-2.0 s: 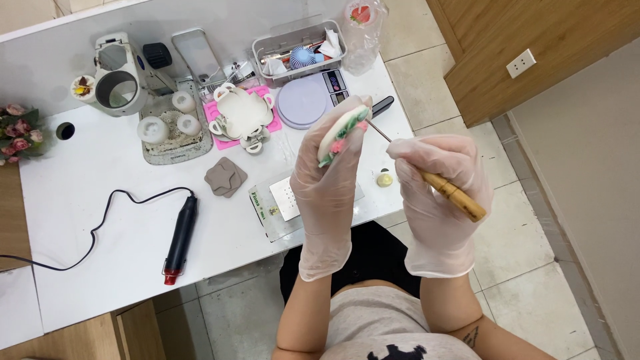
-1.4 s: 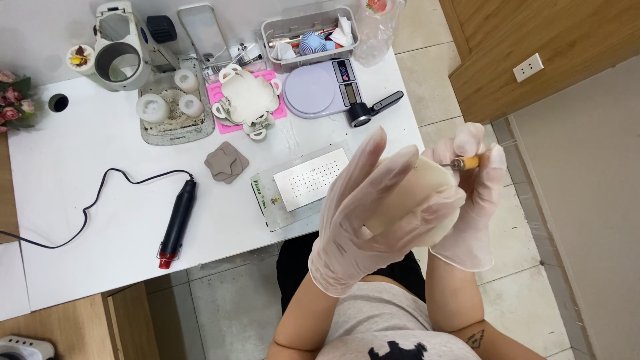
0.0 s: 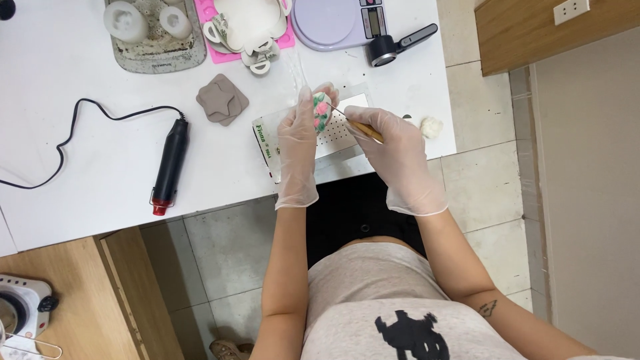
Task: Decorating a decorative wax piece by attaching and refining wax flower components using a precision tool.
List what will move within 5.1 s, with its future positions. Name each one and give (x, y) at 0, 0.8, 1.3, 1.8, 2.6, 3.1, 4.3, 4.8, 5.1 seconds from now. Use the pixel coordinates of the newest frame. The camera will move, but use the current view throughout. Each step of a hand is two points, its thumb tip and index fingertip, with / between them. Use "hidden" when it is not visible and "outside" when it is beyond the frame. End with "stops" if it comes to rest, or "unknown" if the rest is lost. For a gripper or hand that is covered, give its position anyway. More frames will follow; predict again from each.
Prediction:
round wax disc with pink roses: (321, 112) (343, 114) (327, 124) (284, 115) (282, 95) (289, 89) (322, 109) (352, 124) (366, 132)
wooden-handled awl: (362, 127) (375, 121) (339, 130) (355, 124) (336, 123) stops
left hand: (305, 90)/(330, 88) (329, 93)/(354, 90) (317, 115)/(332, 109) (256, 99)/(286, 86) (250, 84)/(282, 70) (256, 72)/(291, 62) (351, 117)/(305, 74) (383, 138)/(341, 82) (398, 148)/(358, 87)
right hand: (352, 130)/(351, 112) (359, 114)/(379, 119) (345, 130)/(359, 140) (356, 127)/(362, 119) (367, 52)/(372, 57) (349, 42)/(360, 47) (359, 145)/(365, 120) (384, 169)/(392, 155) (397, 162)/(408, 156)

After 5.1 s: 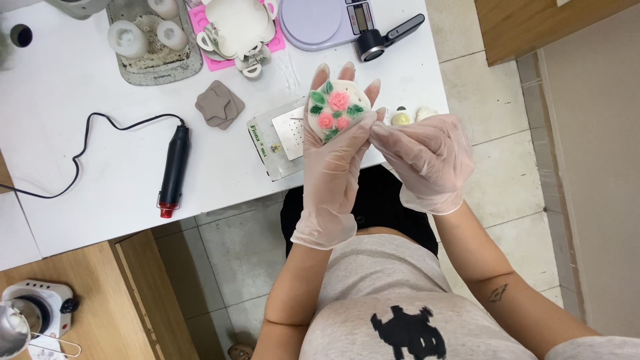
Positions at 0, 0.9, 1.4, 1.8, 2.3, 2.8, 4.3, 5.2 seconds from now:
round wax disc with pink roses: (337, 109) (340, 111) (354, 118) (341, 131) (343, 140) (347, 143) (367, 148) (349, 121)
left hand: (367, 120)/(327, 66) (373, 123)/(334, 68) (357, 112)/(361, 88) (316, 107)/(361, 128) (313, 116)/(369, 142) (311, 116)/(388, 99) (333, 124)/(409, 90) (347, 118)/(342, 84)
right hand: (372, 138)/(377, 128) (376, 134)/(403, 113) (442, 93)/(439, 95) (434, 104)/(434, 109) (386, 130)/(387, 115) (400, 123)/(439, 92) (387, 145)/(430, 120) (412, 104)/(415, 94)

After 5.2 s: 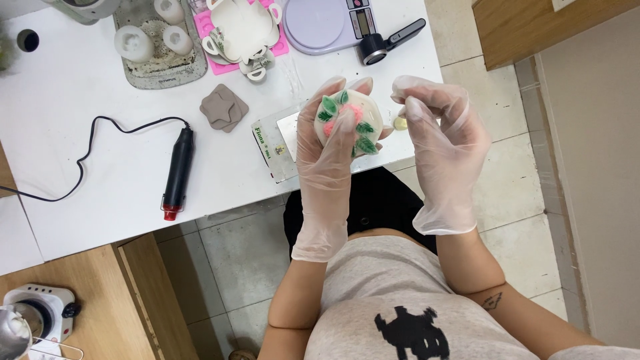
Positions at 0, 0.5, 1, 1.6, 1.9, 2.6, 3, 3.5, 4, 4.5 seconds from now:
round wax disc with pink roses: (349, 122) (353, 121) (355, 122) (367, 131) (368, 129) (392, 135) (374, 146) (371, 141) (326, 125) (320, 120)
left hand: (347, 119)/(342, 85) (358, 119)/(343, 84) (362, 123)/(347, 90) (388, 138)/(367, 101) (389, 138)/(370, 109) (391, 138)/(385, 114) (391, 185)/(403, 173) (387, 185)/(385, 164) (343, 131)/(315, 104) (307, 123)/(299, 97)
right hand: (411, 105)/(413, 96) (389, 122)/(396, 100) (381, 122)/(393, 102) (384, 114)/(399, 105) (390, 113)/(407, 112) (403, 129)/(421, 106) (430, 141)/(405, 134) (412, 147)/(391, 136) (396, 142)/(365, 154) (380, 123)/(378, 111)

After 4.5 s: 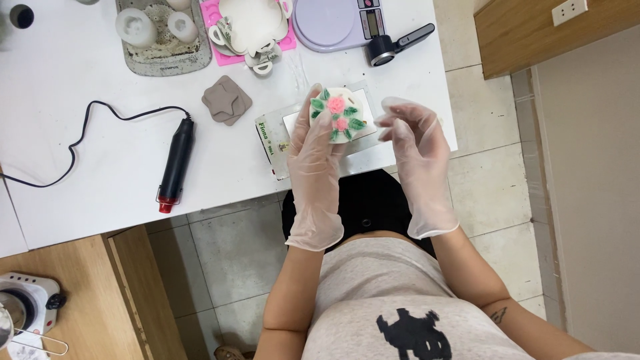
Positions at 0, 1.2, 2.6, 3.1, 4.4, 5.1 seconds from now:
round wax disc with pink roses: (337, 115) (343, 123) (361, 93) (361, 110) stops
wooden-handled awl: hidden hidden (354, 114) (352, 118) (367, 141) (336, 140)
white wax flower: (433, 121) (433, 121) (433, 121) (433, 121) (465, 112) (281, 162)
left hand: (323, 117)/(314, 89) (321, 114)/(329, 98) (342, 123)/(347, 110) (345, 124)/(346, 117) (383, 145)/(360, 112) (256, 145)/(284, 133)
right hand: (397, 121)/(395, 109) (364, 116)/(359, 119) (375, 82)/(377, 83) (403, 81)/(406, 75) (456, 115)/(489, 101) (343, 158)/(341, 132)

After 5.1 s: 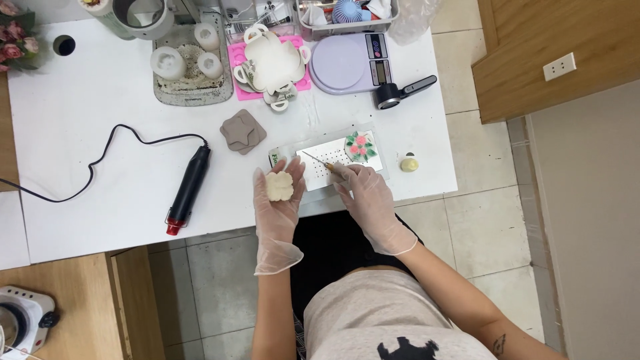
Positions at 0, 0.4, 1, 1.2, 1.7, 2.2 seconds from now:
white wax flower: (279, 186) (273, 177) (267, 169) (265, 167) (258, 164) (256, 168)
left hand: (257, 171)/(285, 160) (246, 161)/(271, 151) (238, 140)/(261, 134) (233, 134)/(257, 130) (226, 129)/(250, 127) (226, 133)/(249, 132)
right hand: (339, 187)/(338, 163) (327, 174)/(329, 148) (283, 3)/(290, 2) (253, 8)/(253, 0) (278, 38)/(288, 26) (282, 7)/(286, 5)

